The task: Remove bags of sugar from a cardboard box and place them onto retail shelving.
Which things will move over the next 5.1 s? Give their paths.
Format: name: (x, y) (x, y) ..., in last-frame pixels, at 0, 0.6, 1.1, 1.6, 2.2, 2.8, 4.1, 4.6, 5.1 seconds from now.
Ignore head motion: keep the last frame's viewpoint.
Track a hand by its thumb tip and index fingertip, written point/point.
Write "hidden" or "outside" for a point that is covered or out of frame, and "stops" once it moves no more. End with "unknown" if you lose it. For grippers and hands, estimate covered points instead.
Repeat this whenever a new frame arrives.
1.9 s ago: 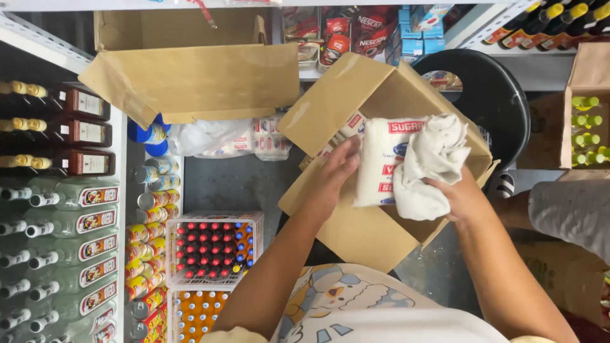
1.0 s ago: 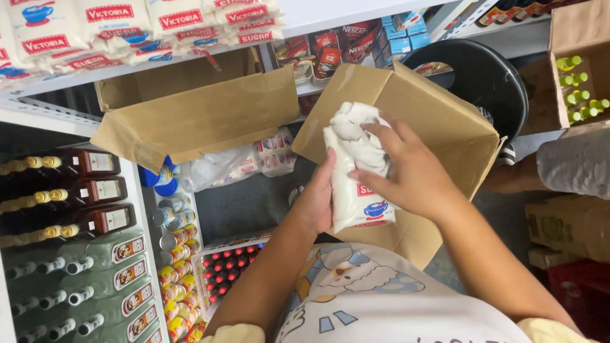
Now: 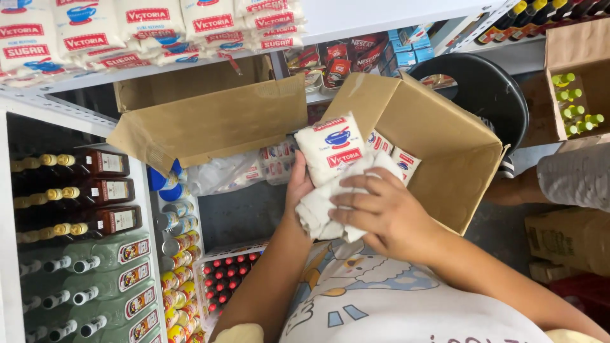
Victoria sugar bag: (335, 162) (339, 161) (354, 159) (323, 160) (340, 182) (332, 159) (325, 181) (316, 174) (323, 157)
white cleaning cloth: (338, 205) (378, 192) (419, 164) (398, 187) (316, 143) (345, 207) (379, 223) (367, 182) (367, 178)
left hand: (294, 153)/(337, 145) (310, 157)/(342, 149) (302, 165)/(334, 142) (278, 154)/(313, 139) (303, 157)/(332, 148) (291, 148)/(326, 138) (281, 182)/(308, 163) (274, 170)/(298, 156) (284, 154)/(308, 143)
right hand: (364, 228)/(334, 214) (362, 208)/(380, 174) (391, 173)/(392, 145) (407, 177)/(389, 165) (347, 158)/(314, 130) (357, 226)/(336, 205) (385, 241)/(378, 211) (358, 180)/(362, 163) (356, 157)/(361, 151)

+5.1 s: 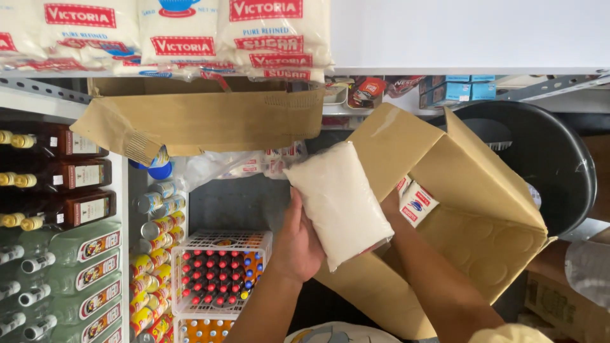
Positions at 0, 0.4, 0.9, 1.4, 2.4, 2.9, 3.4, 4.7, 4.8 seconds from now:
Victoria sugar bag: (339, 204) (368, 192) (426, 163) (453, 12) outside outside outside outside outside
white cleaning cloth: (383, 217) (388, 223) (398, 237) hidden hidden hidden hidden hidden hidden
left hand: (291, 192)/(325, 176) (347, 192)/(370, 179) (392, 201)/(373, 166) (467, 34)/(452, 1) outside outside outside (415, 210)/(401, 191) (399, 200)/(385, 182)
right hand: (375, 181)/(381, 174) (399, 217)/(407, 177) (484, 169)/(461, 138) outside outside outside outside (391, 221)/(391, 219) (383, 223)/(388, 221)

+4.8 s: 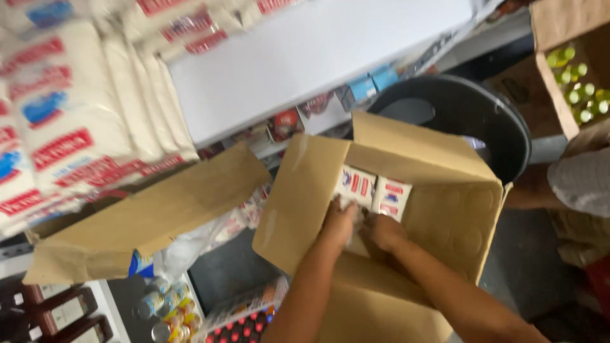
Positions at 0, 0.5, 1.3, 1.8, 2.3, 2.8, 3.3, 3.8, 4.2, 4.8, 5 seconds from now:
white cleaning cloth: hidden hidden (357, 181) (353, 182) (376, 203) (401, 250) (396, 252) (347, 300) outside (373, 294) (381, 295)
Victoria sugar bag: hidden hidden hidden hidden (354, 198) (363, 271) (360, 322) (348, 316) (330, 308) (315, 296) (339, 307)
left hand: (357, 203)/(340, 191) (335, 187)/(325, 181) (338, 189)/(329, 182) (345, 192)/(334, 183) (359, 206)/(342, 188) (341, 262)/(354, 225) (317, 304)/(368, 284) (307, 290)/(343, 281) (283, 291)/(335, 279) (289, 295)/(320, 261) (325, 329)/(305, 264)
right hand: (361, 228)/(366, 223) (339, 228)/(338, 201) (358, 201)/(362, 180) (357, 198)/(361, 177) (369, 211)/(366, 197) (387, 296)/(388, 270) (428, 296)/(434, 245) outside outside (373, 299)/(367, 263) (350, 307)/(354, 255)

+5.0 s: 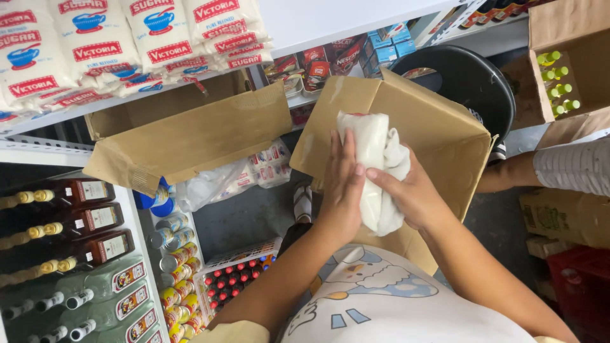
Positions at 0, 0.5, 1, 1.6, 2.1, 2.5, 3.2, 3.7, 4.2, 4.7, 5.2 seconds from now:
white cleaning cloth: (395, 176) (406, 179) (423, 169) (360, 140) (355, 195) (414, 155) (384, 151) (369, 140) (374, 148) (375, 157) (376, 171)
Victoria sugar bag: (366, 170) (363, 184) (349, 184) (359, 182) (343, 164) (338, 141) (352, 171) (352, 168) (354, 168) (387, 167) (393, 118)
left hand: (359, 168)/(346, 132) (326, 161)/(354, 159) (322, 164)/(359, 157) (331, 159)/(359, 156) (313, 142)/(351, 136) (309, 122)/(344, 112) (324, 156)/(359, 146) (324, 153)/(357, 143) (324, 154)/(356, 145) (375, 157)/(367, 138) (378, 139)/(369, 119)
right hand: (374, 170)/(378, 145) (389, 177)/(370, 163) (414, 169)/(409, 151) (366, 168)/(348, 135) (360, 227)/(344, 197) (417, 154)/(415, 143) (377, 148)/(372, 149) (365, 152)/(357, 157) (381, 149)/(379, 146) (388, 162)/(386, 147) (410, 95)/(393, 85)

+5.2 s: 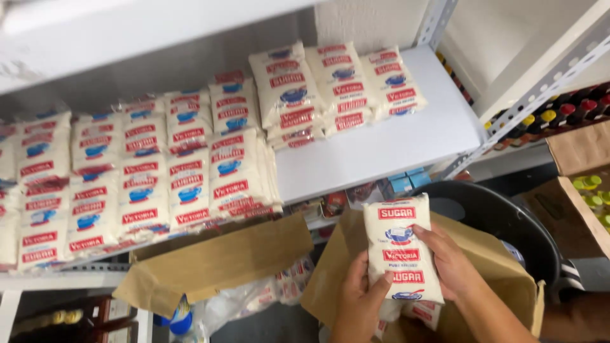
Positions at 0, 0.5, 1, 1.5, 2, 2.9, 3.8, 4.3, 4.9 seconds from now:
white cleaning cloth: (391, 309) (391, 309) hidden hidden hidden hidden (387, 255) (377, 252) (383, 243)
Victoria sugar bag: (403, 251) (374, 133) (356, 81) (345, 76) (337, 71) (331, 57) hidden hidden hidden
left hand: (389, 274)/(380, 249) (353, 172)/(354, 154) (338, 116)/(332, 105) (333, 121)/(323, 100) (329, 125)/(323, 100) (370, 232)/(379, 202) (386, 252)/(379, 247) (374, 244)/(370, 239) (382, 246)/(381, 244)
right hand: (417, 229)/(401, 215) (396, 104)/(395, 92) (364, 46)/(364, 42) (351, 46)/(351, 42) (337, 44)/(345, 44) (351, 59)/(349, 45) (403, 275)/(410, 260) (377, 263)/(390, 238) (378, 268)/(386, 258)

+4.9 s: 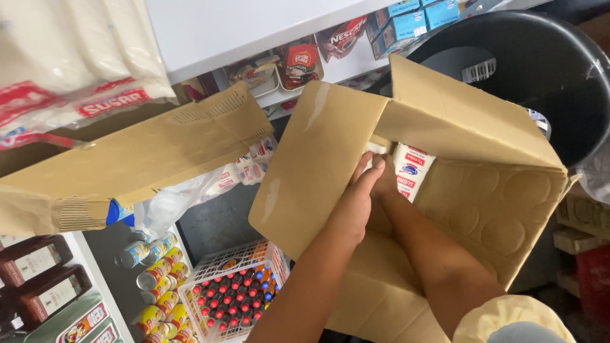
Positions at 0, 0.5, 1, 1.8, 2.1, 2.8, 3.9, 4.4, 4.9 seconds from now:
white cleaning cloth: (375, 152) (407, 202) (426, 313) outside outside outside outside outside outside
Victoria sugar bag: hidden (392, 168) (400, 262) (363, 326) (363, 314) (379, 321) (357, 270) (423, 275) (378, 276)
left hand: (376, 164)/(372, 155) (387, 193)/(362, 168) (362, 279)/(392, 237) (336, 289)/(393, 295) (327, 282)/(384, 275) (307, 265)/(386, 259) (311, 241)/(361, 222) (339, 288)/(343, 243) (297, 285)/(354, 238)
right hand: (361, 173)/(371, 159) (406, 197)/(406, 192) (451, 302)/(426, 270) outside outside outside outside (468, 318)/(463, 268) (445, 334)/(422, 281)

